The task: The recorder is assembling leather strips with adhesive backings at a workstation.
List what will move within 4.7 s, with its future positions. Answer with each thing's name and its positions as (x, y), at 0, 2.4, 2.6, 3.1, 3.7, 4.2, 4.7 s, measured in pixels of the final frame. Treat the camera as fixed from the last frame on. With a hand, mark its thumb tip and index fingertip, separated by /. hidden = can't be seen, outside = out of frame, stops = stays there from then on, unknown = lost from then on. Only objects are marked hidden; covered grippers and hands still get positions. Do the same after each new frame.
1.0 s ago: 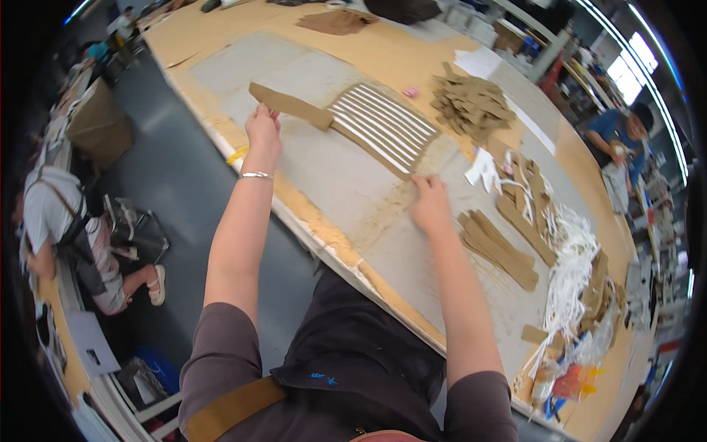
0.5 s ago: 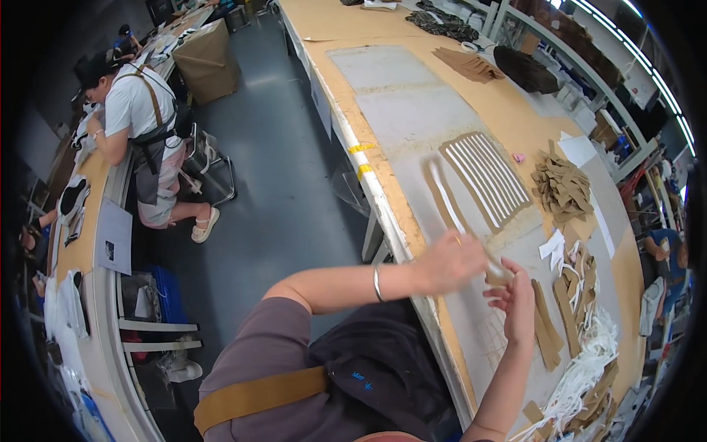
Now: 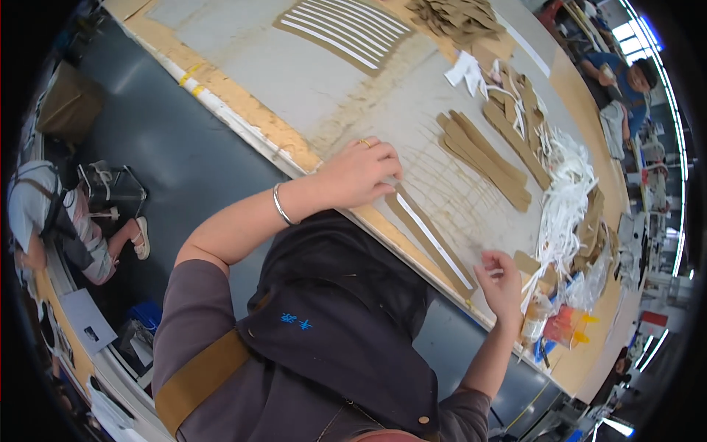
tan leather strip with white tape: (429, 236) (404, 216) (407, 220) (412, 223) (486, 160) (482, 166) (482, 166)
tan leather strip with white tape: (329, 41) (329, 41) (329, 41) (329, 41) (329, 41) (331, 44) (206, 24)
left hand: (389, 192)/(397, 180) (397, 288)/(438, 257) (395, 291)/(442, 265) (378, 243)/(404, 191) (409, 94)/(421, 87) (363, 72)/(361, 68) (182, 11)/(189, 12)
right hand: (475, 267)/(481, 254) (449, 278)/(451, 266) (452, 285)/(451, 268) (437, 289)/(447, 272) (535, 214)/(533, 203) (400, 98)/(390, 72) (391, 96)/(388, 69)

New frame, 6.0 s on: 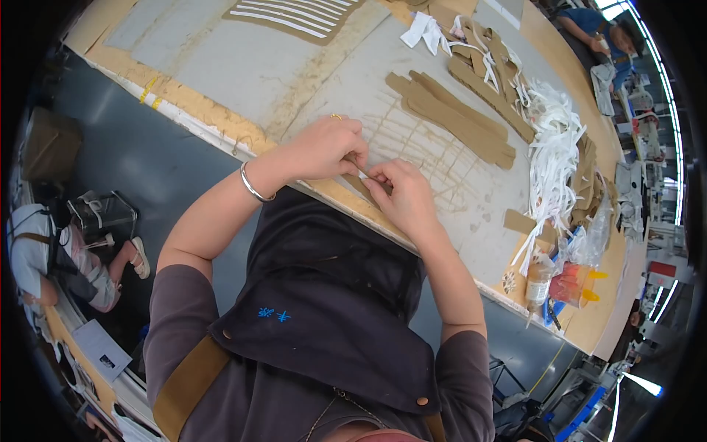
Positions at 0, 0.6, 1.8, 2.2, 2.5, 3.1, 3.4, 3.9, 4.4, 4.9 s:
tan leather strip with white tape: (370, 186) (373, 182) (377, 191) (376, 195) (373, 195) (445, 146) (448, 115) stops
tan leather strip with white tape: (278, 21) (278, 21) (278, 21) (278, 21) (278, 21) (278, 21) (278, 21) (273, 22) (132, 33) (392, 201)
left hand: (351, 174)/(356, 163) (348, 160)/(358, 159) (365, 250)/(399, 203) (380, 270)/(418, 229) (375, 267)/(411, 225) (392, 113)/(414, 103) (321, 51)/(325, 42) (295, 32)/(293, 33) (169, 28)/(168, 30) (363, 184)/(370, 167)
right hand: (367, 185)/(373, 175) (373, 184)/(373, 175) (423, 235)/(423, 225) (434, 253)/(433, 239) (427, 261)/(431, 239) (507, 186)/(508, 180) (496, 138)/(490, 122) (344, 64)/(338, 39) (333, 67)/(332, 40) (450, 248)/(452, 230)

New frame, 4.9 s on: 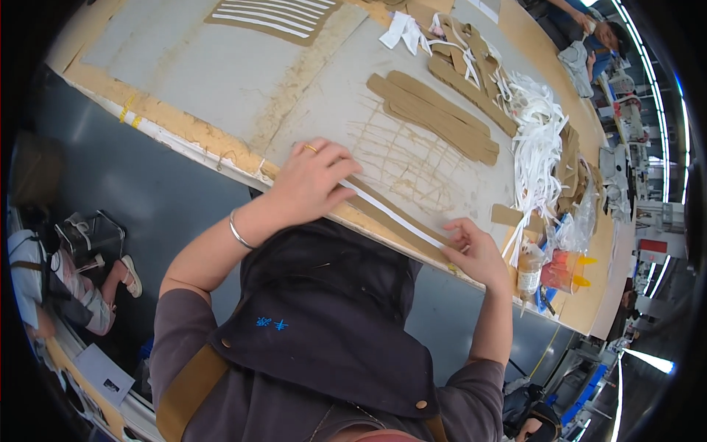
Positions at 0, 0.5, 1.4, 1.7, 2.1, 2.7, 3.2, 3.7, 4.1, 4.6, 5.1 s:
tan leather strip with white tape: (381, 208) (367, 193) (358, 186) (359, 187) (365, 193) (364, 195) (362, 192) (419, 182) (427, 114) (434, 121) (434, 121)
tan leather strip with white tape: (261, 23) (261, 23) (261, 23) (261, 23) (261, 23) (261, 23) (261, 23) (261, 23) (261, 23) (257, 26) (95, 48)
left hand: (351, 192)/(357, 175) (345, 182)/(349, 173) (309, 162)/(328, 141) (340, 211)/(348, 163) (358, 249)/(380, 193) (375, 271)/(406, 225) (362, 265)/(388, 209) (370, 159)/(392, 146) (295, 48)/(296, 40) (281, 35)/(279, 37) (103, 40)/(108, 41)
right hand: (440, 247)/(441, 229) (361, 195)/(363, 178) (359, 187)/(353, 173) (365, 189)/(363, 177) (407, 223)/(406, 212) (429, 249)/(426, 231) (405, 253)/(415, 225) (473, 209)/(477, 203) (460, 133)/(450, 113) (330, 65)/(322, 39) (319, 65)/(317, 39)

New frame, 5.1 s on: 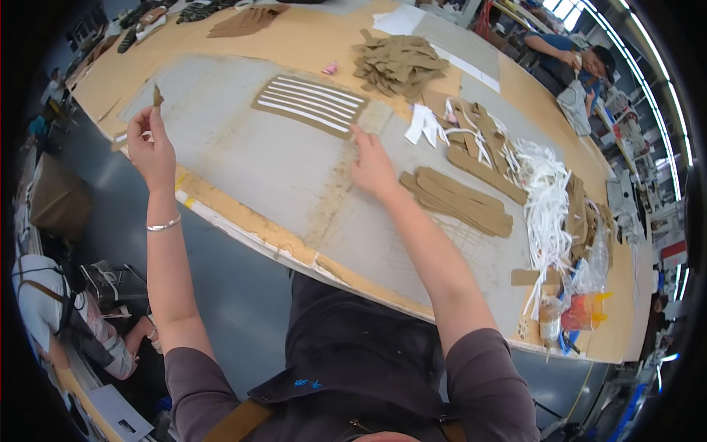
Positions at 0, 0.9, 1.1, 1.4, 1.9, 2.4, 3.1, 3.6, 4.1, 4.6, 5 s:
tan leather strip with white tape: (141, 119) (408, 278) (401, 271) (401, 273) (396, 270) (403, 276) (401, 275) (402, 275) (396, 275) (463, 206) (461, 207)
left hand: (150, 114)/(154, 115) (384, 265)/(388, 252) (382, 260)/(384, 255) (375, 258)/(381, 255) (367, 263)/(375, 237) (392, 314)/(410, 270) (402, 341)/(438, 299) (358, 278)/(363, 230) (367, 284)/(369, 229) (381, 156)/(393, 144) (332, 133)/(332, 131)
right hand: (353, 160)/(350, 134) (417, 275)/(420, 262) (398, 270)/(400, 261) (399, 272)/(398, 265) (384, 255)/(381, 247) (436, 300)/(435, 292) (453, 316)/(449, 305) (444, 328)/(449, 304) (441, 327)/(445, 313) (527, 237)/(524, 228) (380, 161)/(366, 139)

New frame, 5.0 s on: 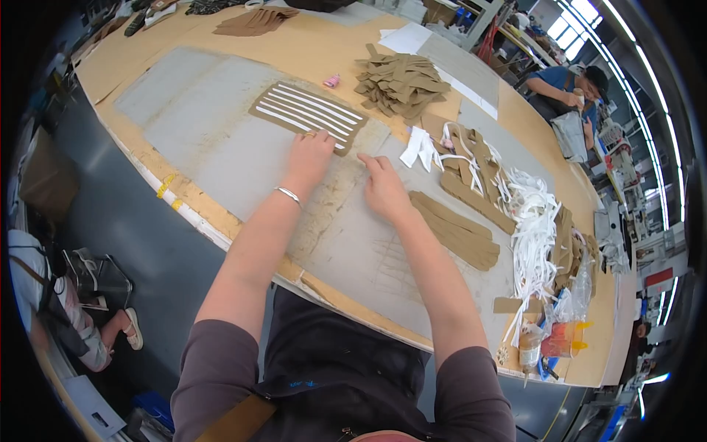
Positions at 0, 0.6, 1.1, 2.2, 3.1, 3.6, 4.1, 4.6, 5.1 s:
tan leather strip with white tape: (298, 126) (200, 104) (374, 289) (385, 295) (386, 296) (385, 297) (385, 299) (434, 282) (445, 234)
left hand: (327, 150)/(327, 147) (168, 111)/(176, 108) (367, 292)/(371, 286) (366, 281)/(372, 279) (370, 329)/(387, 286) (384, 358)/(412, 315) (374, 347)/(396, 299) (388, 262)/(405, 252) (328, 146)/(329, 143)
right hand: (372, 182)/(360, 158) (356, 171)/(354, 144) (396, 286)/(396, 276) (385, 297)/(387, 291) (409, 315)/(411, 308) (428, 336)/(430, 328) (420, 350)/(425, 329) (481, 303)/(484, 298) (412, 208)/(401, 190)

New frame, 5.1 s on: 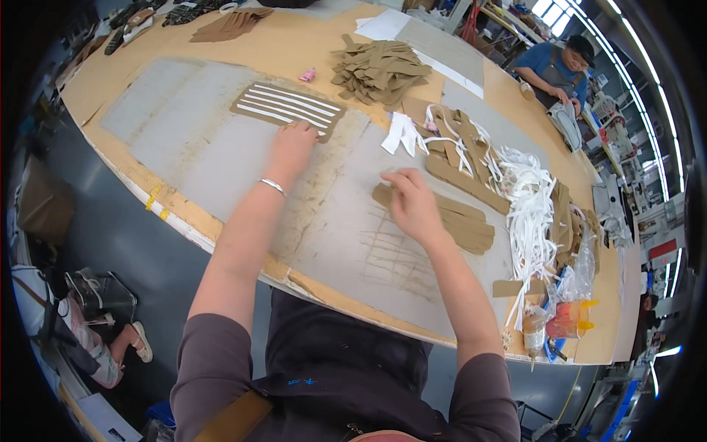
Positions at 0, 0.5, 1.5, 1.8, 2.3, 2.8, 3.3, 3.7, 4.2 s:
tan leather strip with white tape: (281, 117) (272, 112) (412, 290) (403, 285) (387, 280) (376, 277) (370, 269) (370, 271) (373, 278)
left hand: (312, 140)/(313, 138) (231, 111)/(238, 114) (362, 265)/(372, 257) (364, 275)/(377, 267) (340, 269)/(350, 259) (339, 264)/(343, 252) (335, 249)/(342, 245) (320, 243)/(334, 231) (357, 302)/(370, 262)
right hand: (400, 196)/(387, 178) (337, 153)/(331, 129) (456, 323)/(452, 316) (437, 324)/(442, 320) (432, 304)/(434, 291) (402, 286)/(400, 278) (361, 266)/(361, 259) (358, 262)/(358, 256) (392, 287)/(391, 280)

